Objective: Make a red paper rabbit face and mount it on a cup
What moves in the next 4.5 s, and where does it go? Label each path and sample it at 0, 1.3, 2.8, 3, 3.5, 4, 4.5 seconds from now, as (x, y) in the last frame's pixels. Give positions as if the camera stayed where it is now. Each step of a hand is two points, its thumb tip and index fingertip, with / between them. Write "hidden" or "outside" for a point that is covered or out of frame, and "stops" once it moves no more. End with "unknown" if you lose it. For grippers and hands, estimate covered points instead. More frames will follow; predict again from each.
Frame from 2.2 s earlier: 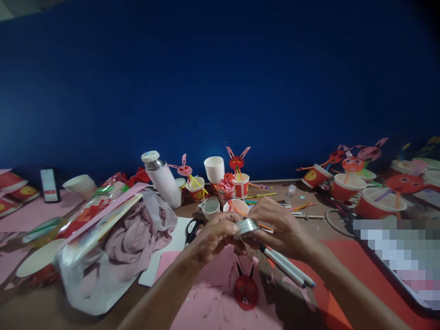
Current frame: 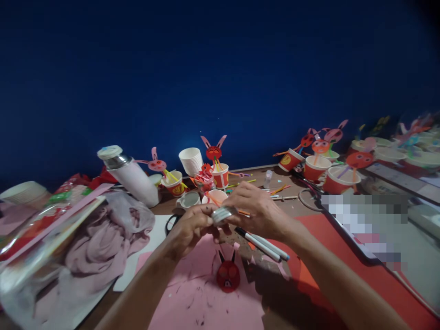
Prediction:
left hand: (214, 225)/(229, 220) (210, 220)/(216, 220) (210, 223)/(218, 221) (211, 222)/(219, 219) (210, 224)/(219, 222) (213, 218)/(220, 219) (213, 223)/(215, 215)

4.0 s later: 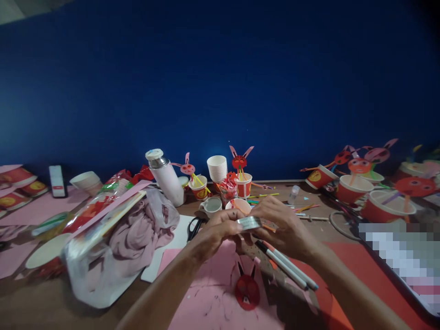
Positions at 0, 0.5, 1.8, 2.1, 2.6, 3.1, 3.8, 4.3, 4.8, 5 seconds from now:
roll of clear tape: (249, 224) (249, 227) (249, 230) (251, 234) (253, 245) (253, 276) (238, 268) (245, 279) (240, 283) (242, 284)
left hand: (243, 228)/(248, 229) (244, 232)/(243, 225) (243, 234)/(247, 232) (240, 244)/(253, 224) (251, 251)/(266, 228) (246, 294)/(262, 243) (238, 274)/(246, 258) (244, 298)/(262, 277) (237, 293)/(253, 264) (237, 293)/(251, 267)
right hand: (251, 226)/(249, 226) (246, 230)/(247, 225) (249, 228)/(247, 231) (248, 238)/(247, 235) (246, 244)/(243, 245) (246, 288)/(244, 282) (235, 272)/(233, 269) (241, 286)/(236, 273) (241, 294)/(231, 277) (242, 294)/(234, 280)

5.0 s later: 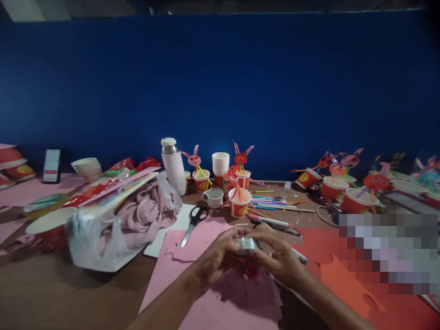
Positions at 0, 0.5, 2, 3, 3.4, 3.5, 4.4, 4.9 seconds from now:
roll of clear tape: (247, 244) (250, 244) (251, 253) (250, 253) (252, 254) (252, 254) (251, 248) (250, 256)
left hand: (243, 250)/(254, 235) (246, 250)/(253, 237) (247, 260)/(256, 239) (244, 263)/(254, 240) (245, 259)/(254, 240) (245, 260)/(254, 240) (245, 254)/(249, 232) (246, 261)/(249, 239)
right hand: (249, 248)/(241, 240) (250, 247)/(242, 239) (251, 251)/(248, 253) (249, 254)/(248, 252) (249, 253)/(247, 251) (249, 254)/(246, 252) (252, 250)/(247, 246) (244, 257)/(245, 257)

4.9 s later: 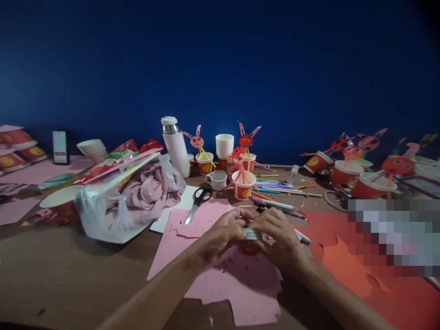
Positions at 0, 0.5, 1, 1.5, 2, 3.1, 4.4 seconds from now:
left hand: (248, 239)/(252, 219) (243, 241)/(258, 219) (249, 239)/(255, 221) (249, 243)/(254, 224) (248, 245)/(257, 222) (249, 244)/(255, 222) (240, 248)/(256, 224)

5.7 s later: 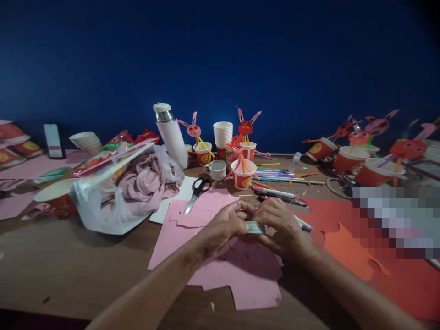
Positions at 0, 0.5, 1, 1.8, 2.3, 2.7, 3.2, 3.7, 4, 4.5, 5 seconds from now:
roll of clear tape: (254, 227) (254, 223) (252, 229) (249, 212) (247, 205) stops
left hand: (248, 232)/(254, 214) (250, 228)/(256, 209) (248, 230)/(253, 214) (254, 222)/(250, 205) (252, 214)/(254, 203) (253, 218)/(258, 207) (253, 216)/(258, 208) (254, 216)/(257, 208) stops
right hand: (247, 229)/(251, 230) (253, 224)/(254, 226) (247, 231)/(250, 232) (259, 217)/(255, 203) (262, 208)/(257, 207) (263, 205)/(260, 211) (261, 206)/(253, 206) (261, 205)/(255, 209) (263, 204)/(259, 215) (262, 205)/(257, 215) (263, 206)/(256, 211)

